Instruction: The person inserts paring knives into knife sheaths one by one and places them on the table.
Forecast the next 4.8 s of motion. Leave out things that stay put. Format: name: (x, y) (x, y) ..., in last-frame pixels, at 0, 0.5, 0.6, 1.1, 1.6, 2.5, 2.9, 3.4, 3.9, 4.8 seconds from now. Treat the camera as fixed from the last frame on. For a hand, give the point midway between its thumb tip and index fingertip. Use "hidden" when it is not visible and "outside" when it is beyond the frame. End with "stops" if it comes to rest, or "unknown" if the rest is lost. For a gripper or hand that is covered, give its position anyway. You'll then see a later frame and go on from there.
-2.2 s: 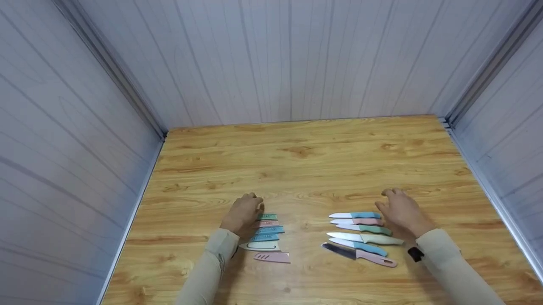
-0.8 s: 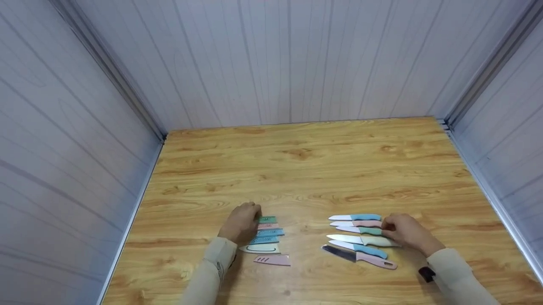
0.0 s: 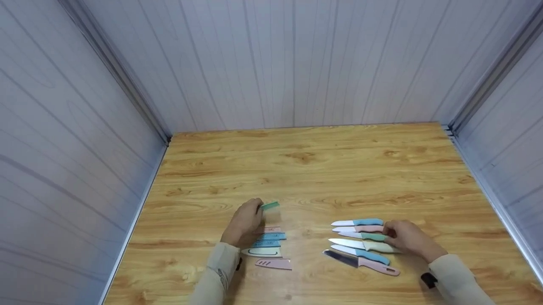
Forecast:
green paring knife: (367, 236) (368, 234) (368, 232) (362, 211) (351, 210) (344, 208) (344, 209) (343, 210) (341, 211) (339, 211)
green knife sheath: (268, 207) (272, 204) (273, 204) (287, 203) (299, 204) (308, 209) (309, 209) (314, 211) (317, 212) (319, 211)
left hand: (261, 207) (266, 206) (267, 205) (281, 204) (292, 205) (302, 208) (305, 210) (308, 211) (311, 211) (314, 211)
right hand: (381, 238) (382, 238) (382, 235) (377, 215) (360, 213) (353, 211) (351, 212) (350, 212) (348, 213) (344, 213)

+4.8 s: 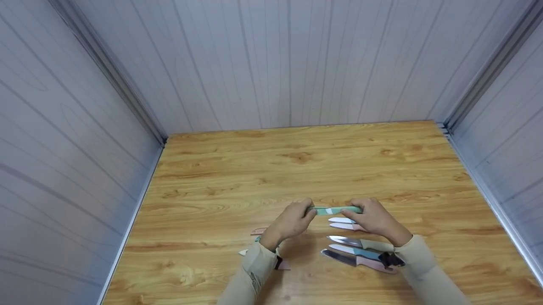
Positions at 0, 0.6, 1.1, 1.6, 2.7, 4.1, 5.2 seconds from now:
green paring knife: (336, 210) (333, 210) (330, 209) (328, 199) (318, 175) (303, 176) (303, 176)
green knife sheath: (316, 211) (318, 210) (316, 210) (310, 197) (309, 167) (301, 163) (301, 163)
left hand: (312, 211) (313, 211) (310, 210) (292, 202) (266, 222) (262, 225) (258, 225)
right hand: (341, 212) (340, 212) (336, 212) (334, 202) (318, 180) (310, 183) (359, 206)

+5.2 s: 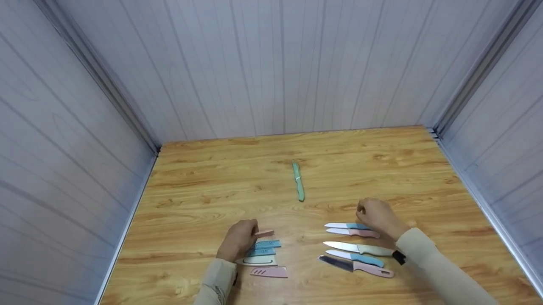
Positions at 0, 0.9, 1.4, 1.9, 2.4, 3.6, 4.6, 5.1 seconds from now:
small pink paring knife: (353, 232) (357, 230) (355, 231) (353, 227) (348, 211) (346, 208) (337, 207) (334, 202)
small pink knife sheath: (263, 234) (273, 216) (276, 210) (278, 209) (286, 207) (304, 214) (307, 216) (309, 218)
left hand: (255, 232) (267, 217) (271, 211) (273, 210) (280, 208) (298, 215) (302, 216) (304, 217)
right hand: (355, 211) (358, 232) (358, 234) (354, 233) (349, 218) (338, 213) (337, 217) (336, 219)

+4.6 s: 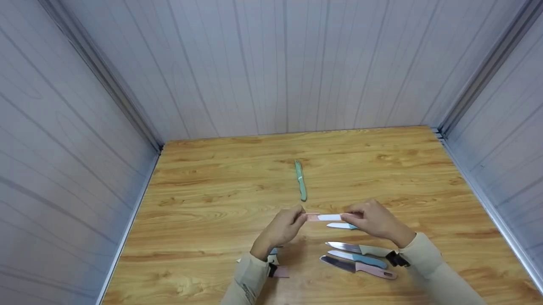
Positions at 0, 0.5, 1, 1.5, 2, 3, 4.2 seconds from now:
small pink paring knife: (343, 217) (341, 218) (341, 218) (340, 219) (339, 219) (336, 223) (333, 223)
small pink knife sheath: (310, 217) (311, 219) (312, 219) (314, 219) (315, 220) (321, 224) (322, 223)
left hand: (304, 217) (306, 218) (307, 218) (307, 219) (309, 220) (316, 223) (315, 223)

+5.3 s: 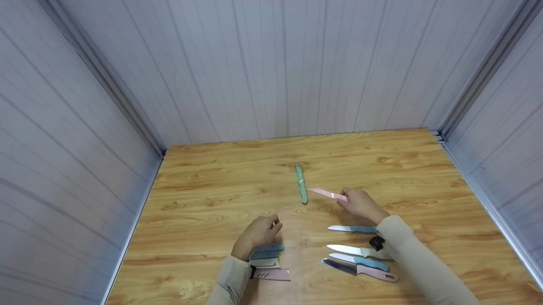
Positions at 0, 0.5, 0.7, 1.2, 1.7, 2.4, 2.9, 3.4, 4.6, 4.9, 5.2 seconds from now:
small pink paring knife: (335, 196) (336, 188) (333, 186) (323, 185) (317, 184) stops
small pink knife sheath: (320, 191) (325, 182) (323, 179) (316, 175) (312, 173) stops
small blue knife sheath: (271, 247) (271, 247) (271, 247) (271, 247) (271, 247) (271, 247) (271, 247) (278, 245) (276, 237) (274, 222) (279, 211)
left hand: (279, 225) (271, 233) (272, 234) (270, 235) (269, 236) (269, 239) (268, 242) (266, 242) (264, 236) (267, 223) (275, 213)
right hand: (335, 199) (334, 188) (332, 187) (323, 190) (315, 187) (311, 184) (321, 186) (348, 198) (372, 225) (366, 222) (362, 225)

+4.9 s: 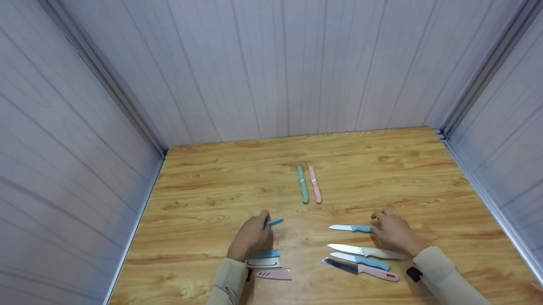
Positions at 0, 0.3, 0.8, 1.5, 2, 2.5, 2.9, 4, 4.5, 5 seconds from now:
small blue paring knife: (355, 228) (355, 228) (355, 228) (356, 222) (351, 216) (348, 217) (344, 218) (342, 221) (341, 222) (338, 223)
small blue knife sheath: (273, 222) (280, 211) (287, 210) (290, 214) (295, 215) (298, 217) (303, 218) (307, 223) stops
left hand: (268, 222) (276, 212) (285, 213) (287, 217) (292, 218) (295, 219) (299, 221) (304, 224) stops
right hand: (368, 222) (363, 224) (363, 229) (361, 224) (354, 220) (348, 219) (345, 220) (345, 223) stops

